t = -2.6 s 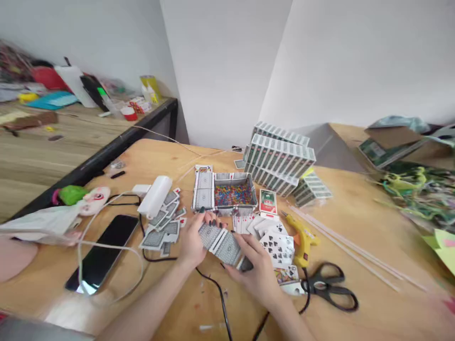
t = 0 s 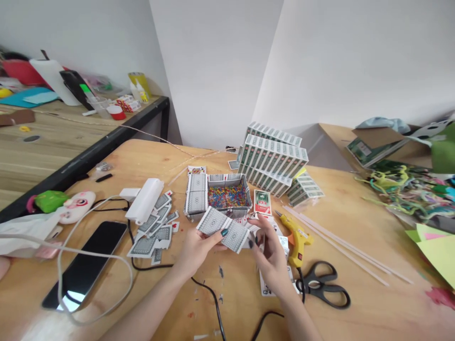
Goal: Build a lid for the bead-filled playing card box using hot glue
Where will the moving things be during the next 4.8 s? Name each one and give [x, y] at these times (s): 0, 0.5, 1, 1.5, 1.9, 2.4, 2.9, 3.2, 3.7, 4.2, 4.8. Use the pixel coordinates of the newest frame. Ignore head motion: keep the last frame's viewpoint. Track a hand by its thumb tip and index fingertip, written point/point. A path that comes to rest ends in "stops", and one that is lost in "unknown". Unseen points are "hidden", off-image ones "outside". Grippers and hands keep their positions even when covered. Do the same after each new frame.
panel of joined playing cards: [223, 229] [218, 225] [215, 223] [215, 222] [210, 219] [210, 223] [211, 225] [213, 226] [218, 231] [221, 234] [223, 257]
face playing card with gray back: [257, 238] [263, 247] [259, 242] [256, 237] [246, 236] [241, 245] [242, 245] [242, 245] [242, 247] [237, 250] hidden
left hand: [227, 234]/[225, 228] [221, 227]/[219, 223] [215, 224]/[213, 223] [216, 225]/[215, 222] [214, 223]/[211, 218] [215, 224]/[213, 248] [216, 225]/[217, 252] [218, 227]/[220, 255] [223, 232]/[223, 258] [222, 230]/[218, 260] [230, 255]/[238, 260]
right hand: [253, 243]/[261, 214] [288, 227]/[268, 238] unknown

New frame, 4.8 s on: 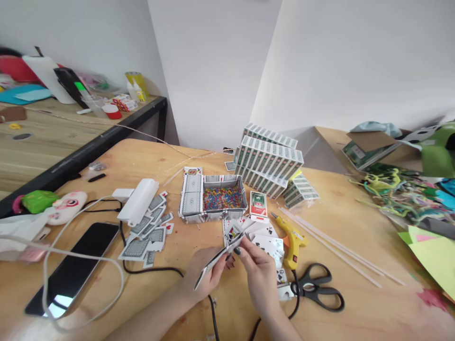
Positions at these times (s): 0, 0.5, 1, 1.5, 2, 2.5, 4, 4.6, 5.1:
panel of joined playing cards: [217, 260] [219, 263] [221, 261] [221, 245] [209, 234] [211, 225] [206, 247] [206, 252] [207, 252]
black number playing card: [270, 250] [270, 250] [270, 250] [270, 250] [254, 245] [253, 232] [236, 240] [235, 246] [231, 245]
left hand: [225, 257]/[233, 263] [227, 259]/[226, 270] [233, 265]/[223, 291] [227, 246]/[226, 268] [219, 235]/[221, 223] [217, 225]/[218, 221] [210, 233]/[214, 233] [211, 239]/[213, 239] [213, 238]/[213, 242]
right hand: [237, 247]/[233, 237] [242, 250]/[244, 256] [248, 246]/[254, 264] [250, 244]/[258, 259] [259, 249]/[262, 241] [268, 228]/[269, 234] [238, 238]/[246, 252] [236, 248]/[249, 259] [236, 236]/[240, 253]

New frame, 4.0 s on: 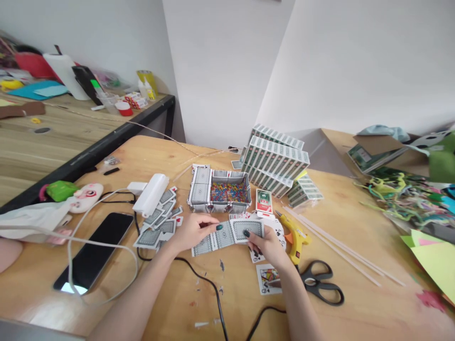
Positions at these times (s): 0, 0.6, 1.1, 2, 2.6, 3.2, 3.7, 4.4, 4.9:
panel of joined playing cards: [214, 239] [213, 243] [215, 243] [225, 232] [227, 238] [218, 244] [219, 244] [232, 216] [221, 219]
black number playing card: [247, 230] [246, 237] [244, 235] [241, 218] hidden hidden hidden hidden hidden
left hand: [218, 226]/[221, 227] [219, 231]/[221, 232] [221, 231]/[221, 234] [224, 226]/[223, 233] [226, 235]/[226, 240] [205, 213]/[216, 222] [209, 215]/[218, 223] [217, 221]/[214, 201] [209, 218]/[211, 197]
right hand: [245, 231]/[252, 245] [242, 241]/[254, 252] [243, 230]/[246, 245] [249, 228]/[246, 219] [240, 233]/[237, 233] [237, 232]/[235, 235] [241, 229]/[241, 237] [253, 221]/[253, 217] [241, 243]/[240, 232]

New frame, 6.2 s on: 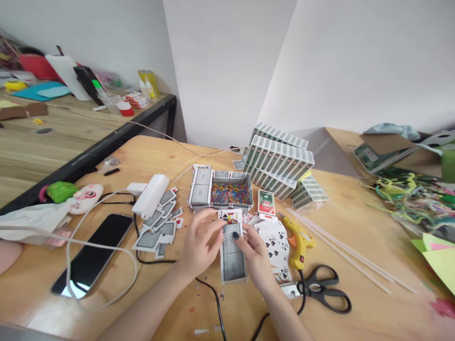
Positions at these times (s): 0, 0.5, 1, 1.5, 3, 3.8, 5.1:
panel of joined playing cards: [232, 250] [236, 251] [233, 258] [230, 227] [233, 235] [235, 242] [258, 187]
left hand: [219, 232]/[226, 220] [227, 242]/[240, 227] [227, 235]/[232, 238] [206, 214]/[204, 219] [214, 224]/[211, 248] [220, 226]/[207, 250] [200, 190]/[202, 172]
right hand: [236, 235]/[232, 228] [241, 238]/[234, 235] [237, 240]/[241, 231] [241, 237]/[242, 225] [250, 227]/[247, 233] [236, 252]/[243, 210] [254, 179]/[248, 175]

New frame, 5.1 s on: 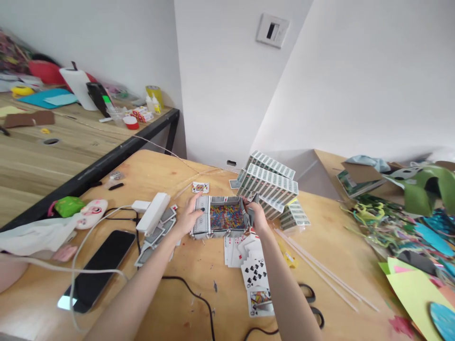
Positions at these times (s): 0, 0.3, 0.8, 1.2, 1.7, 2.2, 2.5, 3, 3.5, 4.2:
panel of joined playing cards: [251, 210] [251, 212] [256, 214] [247, 205] [253, 219] [246, 225] [239, 225] stops
bead-filled playing card box: [220, 216] [221, 218] [217, 228] [217, 228] [215, 229] [208, 229] stops
yellow hot glue gun: [286, 254] [286, 254] [286, 254] [286, 254] [286, 254] [286, 254] [286, 254] [286, 251] [294, 243] [250, 201]
left hand: [200, 211]/[202, 194] [200, 213]/[200, 196] [212, 201]/[214, 194] [221, 206]/[222, 208] [222, 208]/[227, 205] [231, 204]/[231, 206] [233, 206]/[234, 206] [234, 205]/[231, 206] [221, 206]/[222, 207] [221, 205]/[221, 207]
right hand: [248, 205]/[243, 199] [248, 204]/[239, 201] [252, 207]/[246, 200] [240, 206]/[237, 200] [253, 223]/[260, 218] [258, 225]/[263, 220] [302, 256]/[301, 263] [279, 253]/[286, 261] [284, 248]/[292, 251] [254, 212]/[257, 210]

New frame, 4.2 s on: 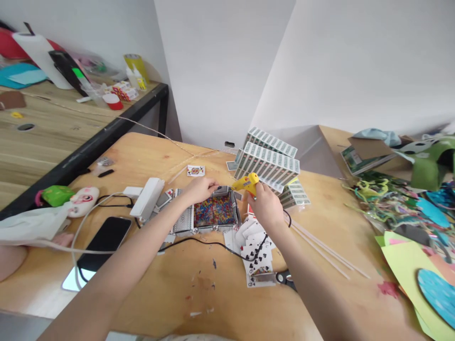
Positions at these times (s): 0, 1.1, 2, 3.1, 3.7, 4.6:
panel of joined playing cards: [235, 208] [235, 208] [235, 208] [231, 198] stops
yellow hot glue gun: [247, 183] [246, 182] [281, 220] [281, 224] stops
left hand: [217, 188]/[217, 190] [217, 188]/[217, 190] [218, 190]/[220, 190] [219, 190]/[222, 190] [222, 191]/[225, 192] [225, 191]/[224, 197]
right hand: [251, 194]/[254, 192] [255, 194]/[254, 189] [277, 222]/[289, 225] [231, 201]/[228, 188] [231, 201]/[227, 188] [230, 205]/[228, 188]

